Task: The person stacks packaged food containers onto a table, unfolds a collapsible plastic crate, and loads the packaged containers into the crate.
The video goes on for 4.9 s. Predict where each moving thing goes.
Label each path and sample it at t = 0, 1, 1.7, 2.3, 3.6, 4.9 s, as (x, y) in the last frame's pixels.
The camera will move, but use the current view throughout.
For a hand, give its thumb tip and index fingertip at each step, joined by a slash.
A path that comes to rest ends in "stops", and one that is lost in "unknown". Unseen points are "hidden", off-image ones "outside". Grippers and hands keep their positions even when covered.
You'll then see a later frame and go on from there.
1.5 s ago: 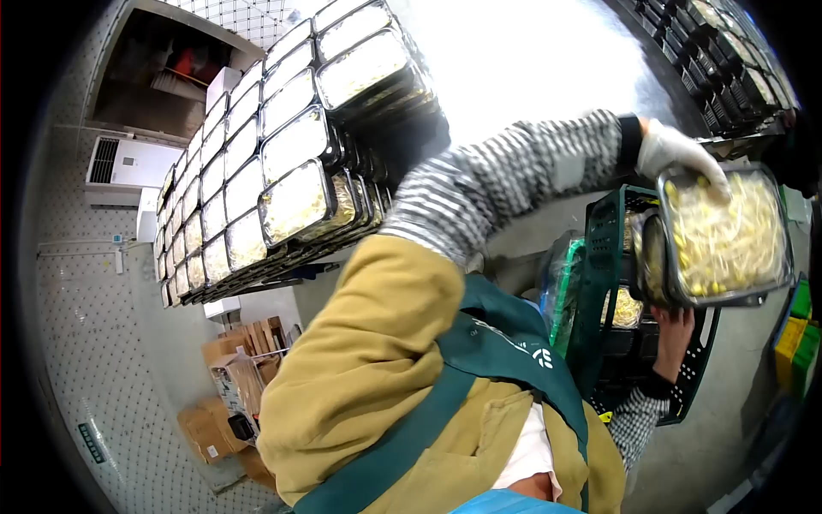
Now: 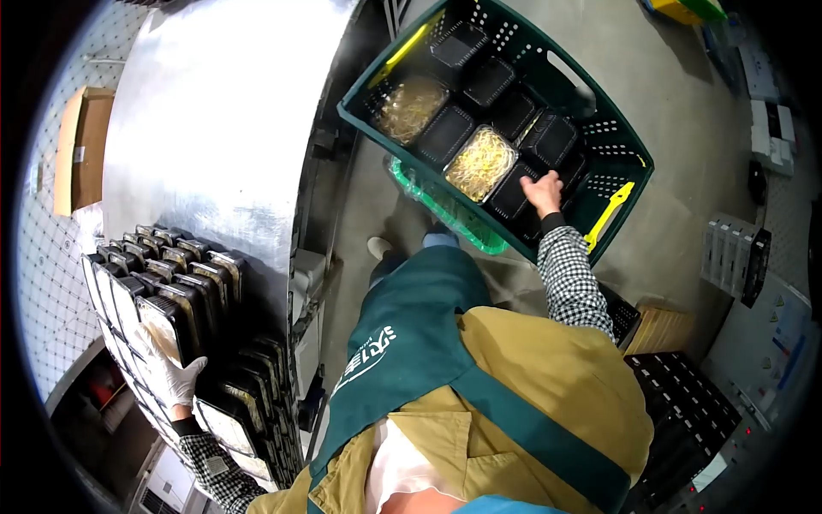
black tray of bean sprouts: (515, 191) (545, 181) (502, 165) stops
black tray of bean sprouts: (550, 137) (550, 137) (550, 137) (595, 160) (536, 192) (515, 147)
black tray of bean sprouts: (408, 109) (408, 109) (408, 109) (409, 110) (528, 157) (539, 167)
left hand: (196, 362)/(141, 326) (513, 172)/(495, 136) (462, 132)/(458, 105) (398, 90)/(394, 89) (520, 130)/(519, 116) (559, 198)/(562, 154)
right hand: (524, 179)/(551, 173) (562, 189)/(560, 172) (561, 175)/(561, 180) (596, 164)/(629, 158) (546, 185)/(542, 180) (522, 94)/(521, 101)

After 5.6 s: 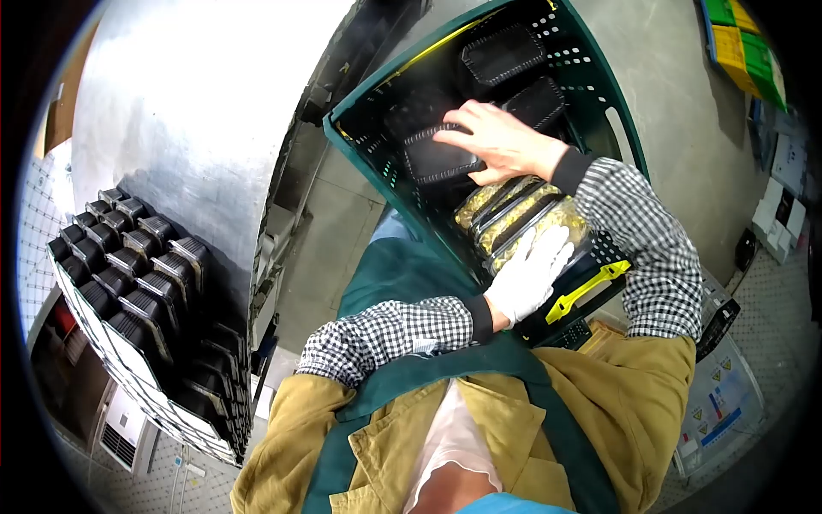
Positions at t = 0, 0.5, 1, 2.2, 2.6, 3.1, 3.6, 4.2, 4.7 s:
black tray of bean sprouts: (439, 154) (583, 255) (574, 257) (544, 214) (549, 271) (194, 319) (193, 321) (174, 376) (175, 384)
left hand: (553, 286)/(571, 245) (543, 280)/(552, 252) (575, 317)/(611, 290) (551, 299)/(599, 220) outside (190, 415)/(164, 383) (204, 408)/(161, 394) (211, 413)/(152, 409) (393, 307)/(397, 275)
right hand: (475, 169)/(443, 132) (630, 219)/(612, 211) (648, 176)/(632, 190) (540, 217)/(534, 204) (543, 238)/(534, 213) (247, 304)/(246, 295) (239, 306)/(238, 294) (306, 323)/(306, 310) (490, 109)/(542, 112)

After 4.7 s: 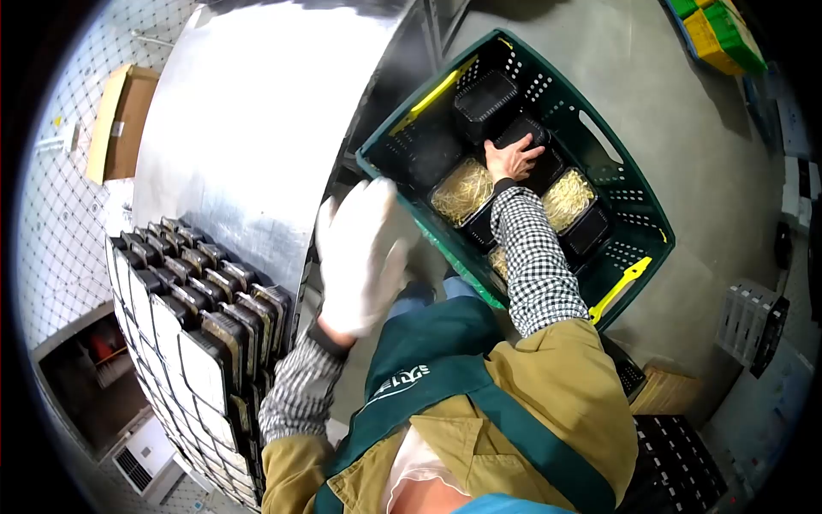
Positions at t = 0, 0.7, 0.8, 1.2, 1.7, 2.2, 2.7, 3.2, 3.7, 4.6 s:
black tray of bean sprouts: (520, 141) (531, 220) (528, 218) hidden hidden hidden (221, 206) (236, 200) hidden hidden
black tray of bean sprouts: (485, 96) (489, 108) (501, 121) (531, 207) (554, 192) (297, 190) (202, 212) (191, 204) stops
black tray of bean sprouts: hidden hidden (485, 105) (485, 105) (485, 105) (485, 105) (485, 105) (483, 104) (493, 119) (278, 224)
black tray of bean sprouts: (566, 199) (566, 199) (566, 199) (566, 199) (566, 199) (566, 199) (566, 199) (567, 201) (582, 191) (254, 228)
left hand: (395, 242)/(386, 188) (502, 115)/(485, 78) (508, 116)/(507, 119) (516, 183)/(515, 193) (538, 189)/(516, 149) (255, 223)/(250, 219) (233, 196)/(212, 184) (478, 141)/(472, 139) (458, 138)/(446, 136) (294, 236)/(294, 224)
right hand: (490, 143)/(532, 136) (563, 226)/(550, 228) (557, 228)/(546, 229) (568, 217)/(556, 216) (570, 206)/(557, 201) (284, 201)/(292, 190) (252, 198)/(259, 168) (585, 197)/(602, 196) (606, 195)/(614, 198) (259, 220)/(268, 221)

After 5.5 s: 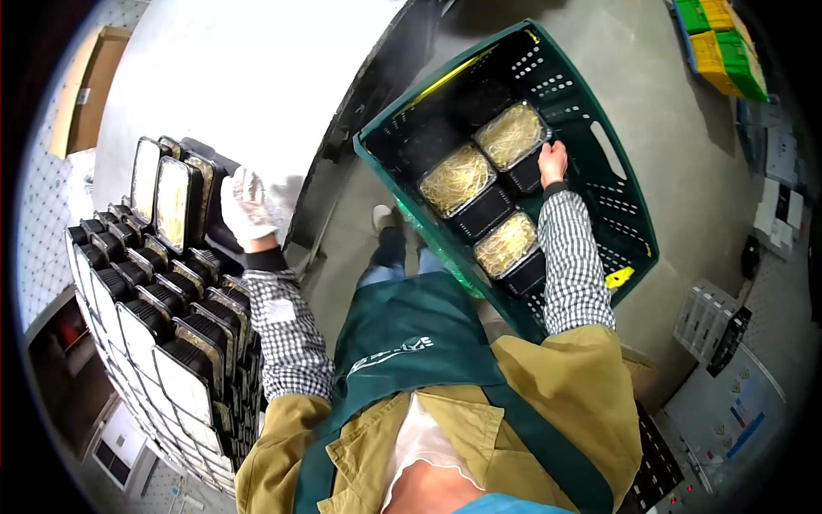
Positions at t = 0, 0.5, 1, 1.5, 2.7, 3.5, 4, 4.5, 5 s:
black tray of bean sprouts: (511, 135) (507, 161) (475, 172) (500, 186) (323, 295) (343, 301) (317, 308) (274, 77) (275, 73)
black tray of bean sprouts: (456, 180) (456, 180) (488, 167) (525, 152) (236, 216) stops
black tray of bean sprouts: (506, 244) (506, 244) (506, 244) (506, 244) (506, 244) (506, 180) (209, 230) stops
left hand: (225, 184)/(232, 173) (474, 172)/(454, 128) (453, 199)/(452, 182) (488, 164)/(501, 154) (294, 304)/(292, 288) (312, 311)/(307, 292) (289, 315)/(283, 297) (262, 97)/(259, 92) (477, 164)/(474, 135)
right hand: (542, 143)/(551, 142) (546, 163)/(544, 153) (497, 149)/(487, 156) (542, 161)/(543, 137) (495, 110)/(487, 108) (590, 167)/(591, 139) (249, 162)/(250, 151) (565, 225)/(572, 224) (532, 169)/(564, 168)

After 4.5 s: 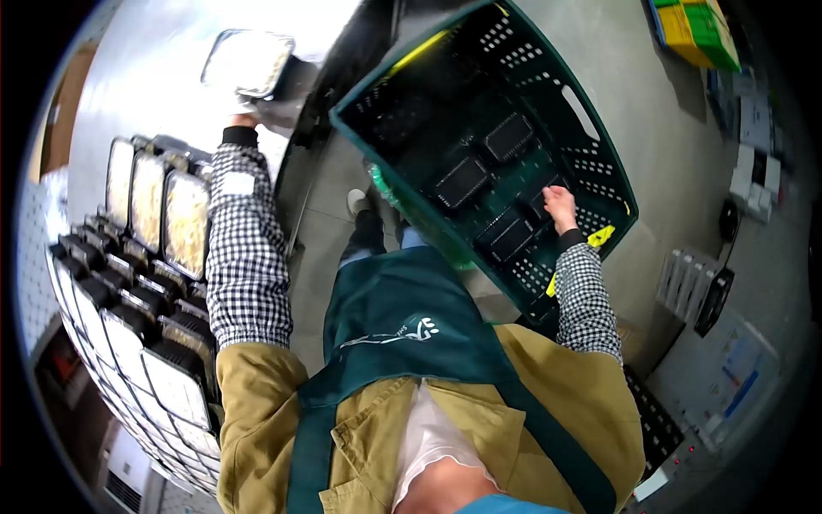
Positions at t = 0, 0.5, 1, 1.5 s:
black tray of bean sprouts: (507, 136) (503, 131) (493, 182) (318, 205)
black tray of bean sprouts: (548, 199) (548, 199) (548, 199) (503, 161)
left hand: (236, 81)/(231, 78) (456, 125)/(452, 97) (498, 152)/(494, 138) (270, 255)/(282, 235)
right hand: (543, 189)/(549, 188) (505, 136)/(537, 133) (508, 169)/(500, 163) (531, 158)/(521, 150)

